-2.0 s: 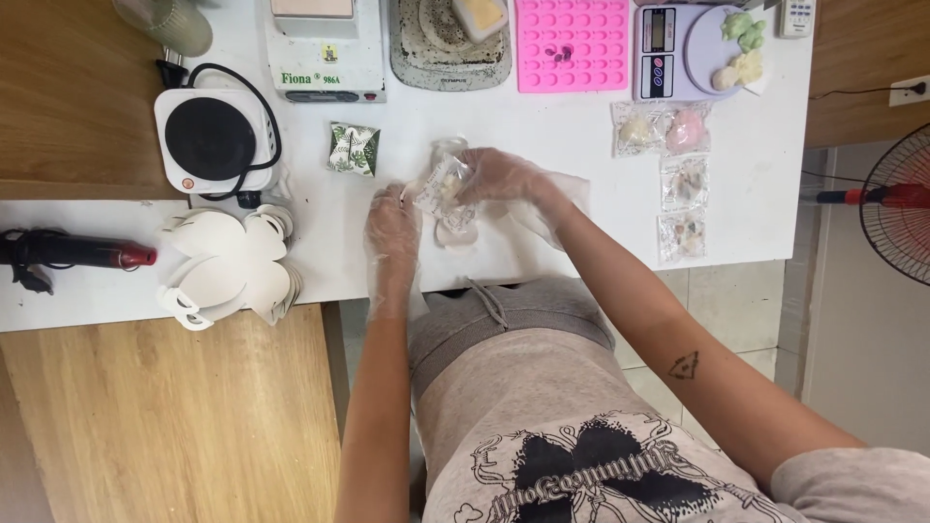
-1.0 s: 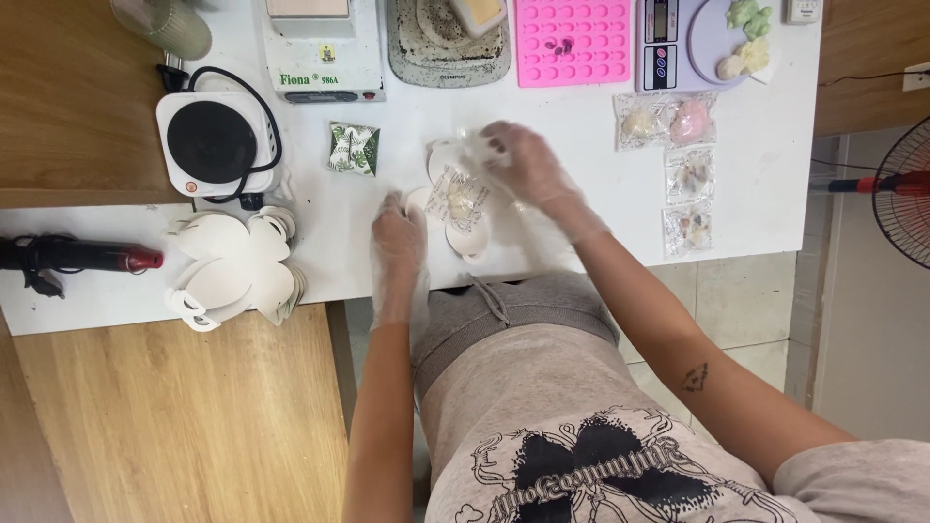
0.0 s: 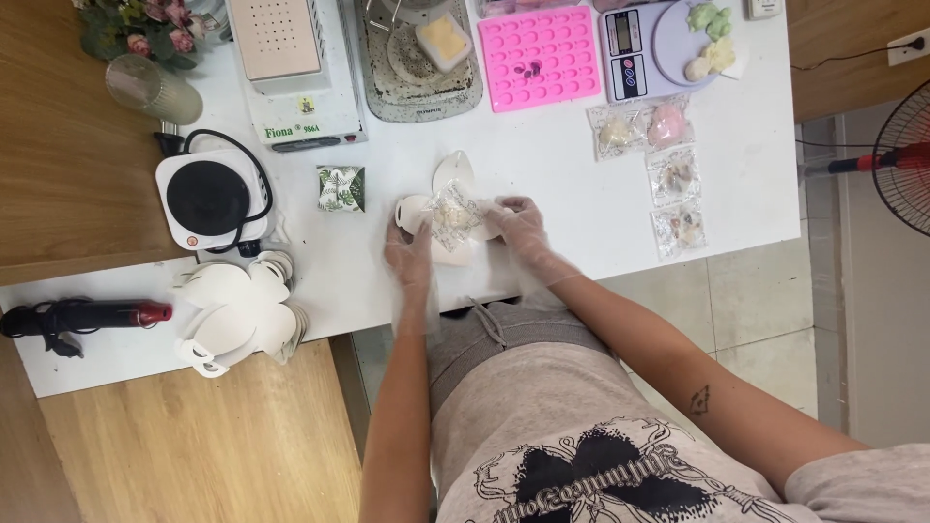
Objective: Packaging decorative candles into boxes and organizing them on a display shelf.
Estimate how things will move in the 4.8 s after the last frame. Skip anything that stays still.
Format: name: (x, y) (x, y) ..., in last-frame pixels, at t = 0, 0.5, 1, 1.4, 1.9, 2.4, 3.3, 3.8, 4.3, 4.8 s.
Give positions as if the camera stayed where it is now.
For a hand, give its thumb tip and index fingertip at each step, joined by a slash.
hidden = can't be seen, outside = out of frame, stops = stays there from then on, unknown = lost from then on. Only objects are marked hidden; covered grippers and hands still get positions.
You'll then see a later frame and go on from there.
green and white leaf-print folding box: (452, 219) (458, 216) (454, 207) (449, 206) (452, 199) (450, 209) (460, 210) (462, 212) stops
left hand: (428, 220)/(400, 205) (436, 214)/(411, 212) (457, 224)/(421, 187) (474, 231)/(426, 192) (470, 237)/(450, 193) (431, 210)/(376, 192) (450, 224)/(443, 190) (448, 229)/(441, 191) (452, 227)/(452, 201) (445, 219)/(466, 194)
right hand: (481, 210)/(496, 206) (477, 213)/(509, 217) (464, 220)/(480, 195) (466, 223)/(470, 193) (458, 220)/(465, 190) (472, 211)/(463, 188) (470, 216)/(467, 198) (471, 218)/(466, 201) (473, 219)/(471, 207) (485, 221)/(481, 210)

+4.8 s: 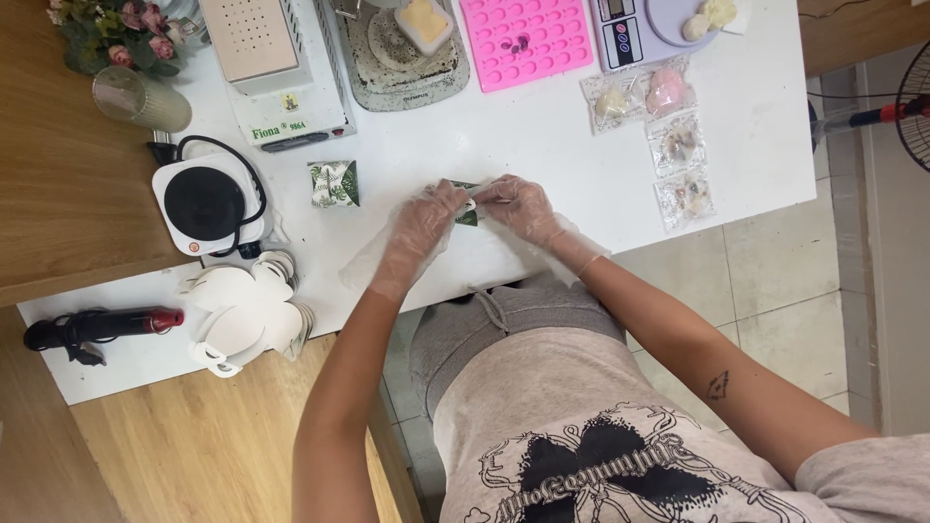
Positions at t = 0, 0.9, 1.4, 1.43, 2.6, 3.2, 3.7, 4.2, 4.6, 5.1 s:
green and white leaf-print folding box: (465, 203) (468, 200) (466, 200) (467, 200) (466, 212) (426, 220) (426, 208) stops
left hand: (442, 210)/(460, 183) (436, 211)/(467, 191) (437, 213)/(471, 198) (436, 213)/(472, 197) (423, 196)/(448, 190) (438, 249)/(421, 237) (422, 209)/(408, 212) (426, 206)/(388, 210) (426, 205)/(416, 208) (421, 205)/(418, 206)
right hand: (481, 209)/(478, 198) (475, 188)/(482, 197) (477, 200)/(488, 201) (478, 200)/(487, 201) (495, 167)/(490, 162) (446, 228)/(418, 214) (439, 220)/(438, 204) (443, 217)/(440, 207) stops

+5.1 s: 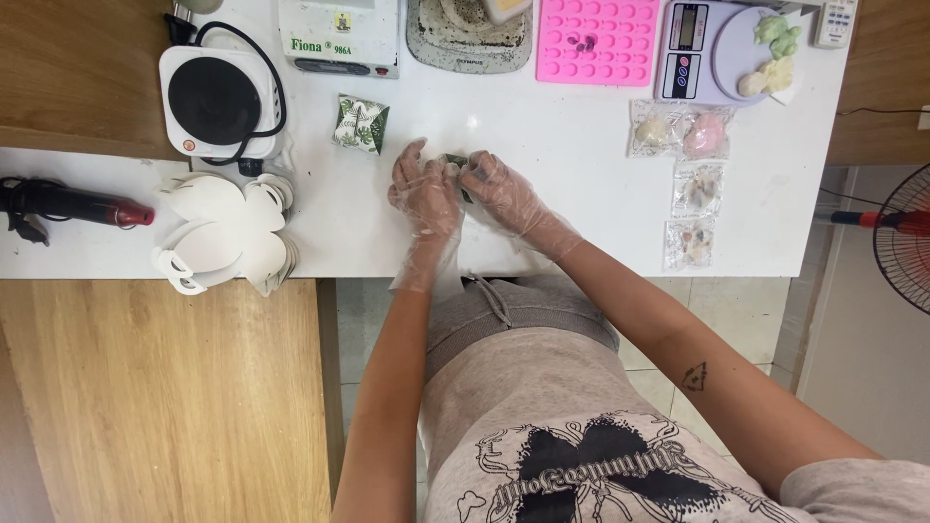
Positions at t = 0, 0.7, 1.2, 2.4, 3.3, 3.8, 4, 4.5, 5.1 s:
green and white leaf-print folding box: (452, 176) (453, 178) (457, 174) (470, 172) (478, 176) (465, 177) (464, 175) stops
left hand: (449, 172)/(445, 172) (428, 178)/(414, 157) (441, 186)/(429, 149) (465, 176)/(461, 160) (477, 180)/(467, 170) (468, 179)/(456, 171) (465, 182)/(456, 167) (458, 181)/(456, 171) (448, 182)/(459, 165)
right hand: (473, 191)/(463, 179) (455, 185)/(459, 162) (456, 186)/(468, 156) (489, 161)/(483, 160) (487, 170)/(485, 166) (485, 182)/(480, 168) (478, 176)/(481, 164) stops

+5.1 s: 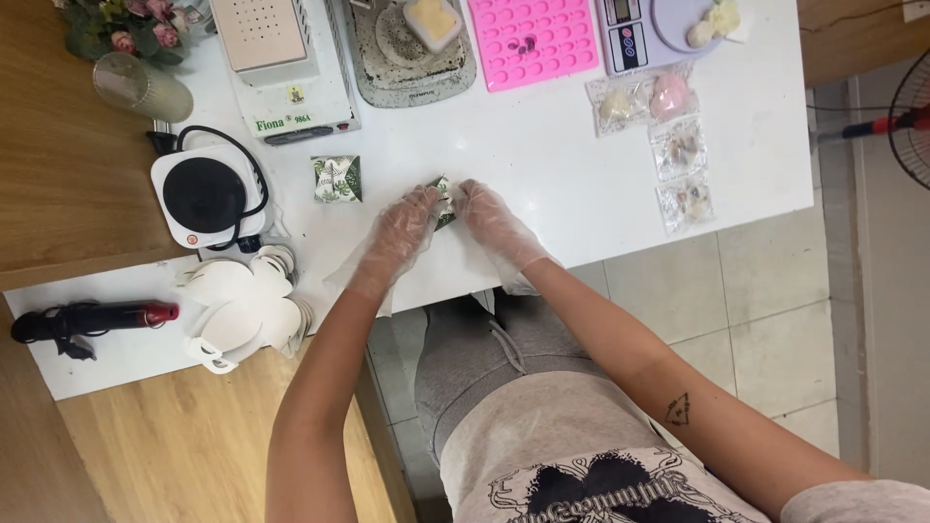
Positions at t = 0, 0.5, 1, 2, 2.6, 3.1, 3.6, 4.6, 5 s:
green and white leaf-print folding box: (439, 203) (446, 204) (525, 199) outside outside outside outside outside outside
left hand: (431, 214)/(437, 196) (431, 214)/(444, 196) (501, 189)/(495, 189) outside outside outside outside outside outside
right hand: (457, 198)/(457, 193) (459, 195)/(462, 200) (583, 191)/(554, 157) outside outside outside outside outside unknown

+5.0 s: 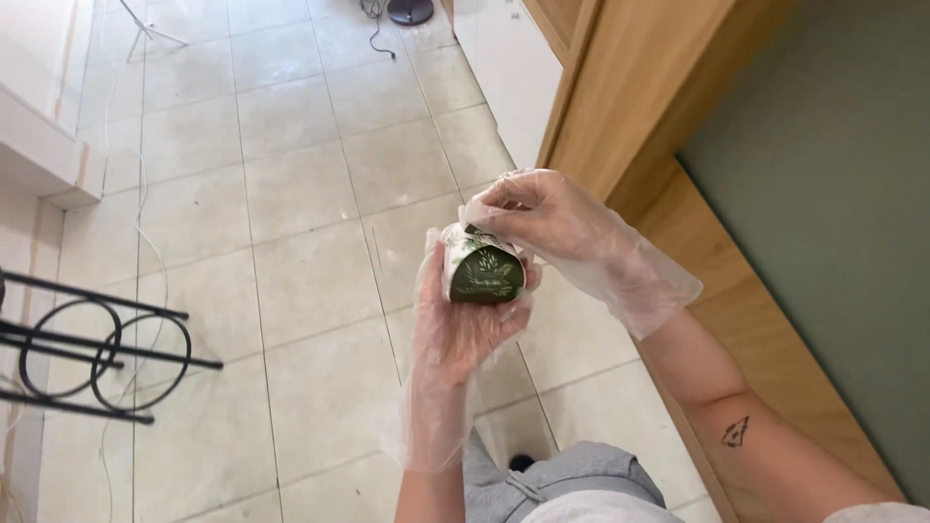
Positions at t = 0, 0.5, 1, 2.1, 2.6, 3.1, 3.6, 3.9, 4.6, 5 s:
green and white leaf-print folding box: (484, 266) (375, 83) outside outside outside outside outside outside outside outside
left hand: (427, 237)/(490, 227) (351, 65)/(384, 61) outside unknown
right hand: (475, 222)/(471, 225) (382, 49)/(389, 50) outside outside outside outside outside outside outside outside

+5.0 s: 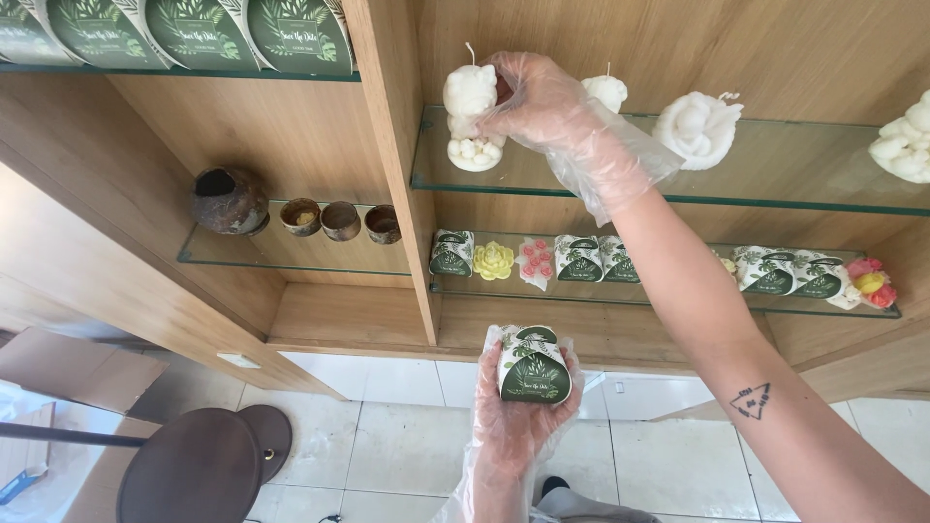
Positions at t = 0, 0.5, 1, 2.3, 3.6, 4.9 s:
green and white leaf-print folding box: (533, 366) (547, 370) (538, 372) (538, 382) (571, 386) (549, 400)
white bear candle with star base: (603, 108) (603, 108) (603, 108) (603, 108) (592, 128) (585, 128)
left hand: (493, 341)/(541, 337) (507, 342)/(558, 342) (498, 346)/(550, 345) (498, 360)/(549, 352) (532, 356)/(579, 356) (510, 373)/(558, 371)
right hand: (476, 129)/(471, 85) (459, 138)/(457, 102) (444, 129)/(453, 97) (436, 123)/(450, 93) (609, 123)/(587, 84) (581, 133)/(573, 105)

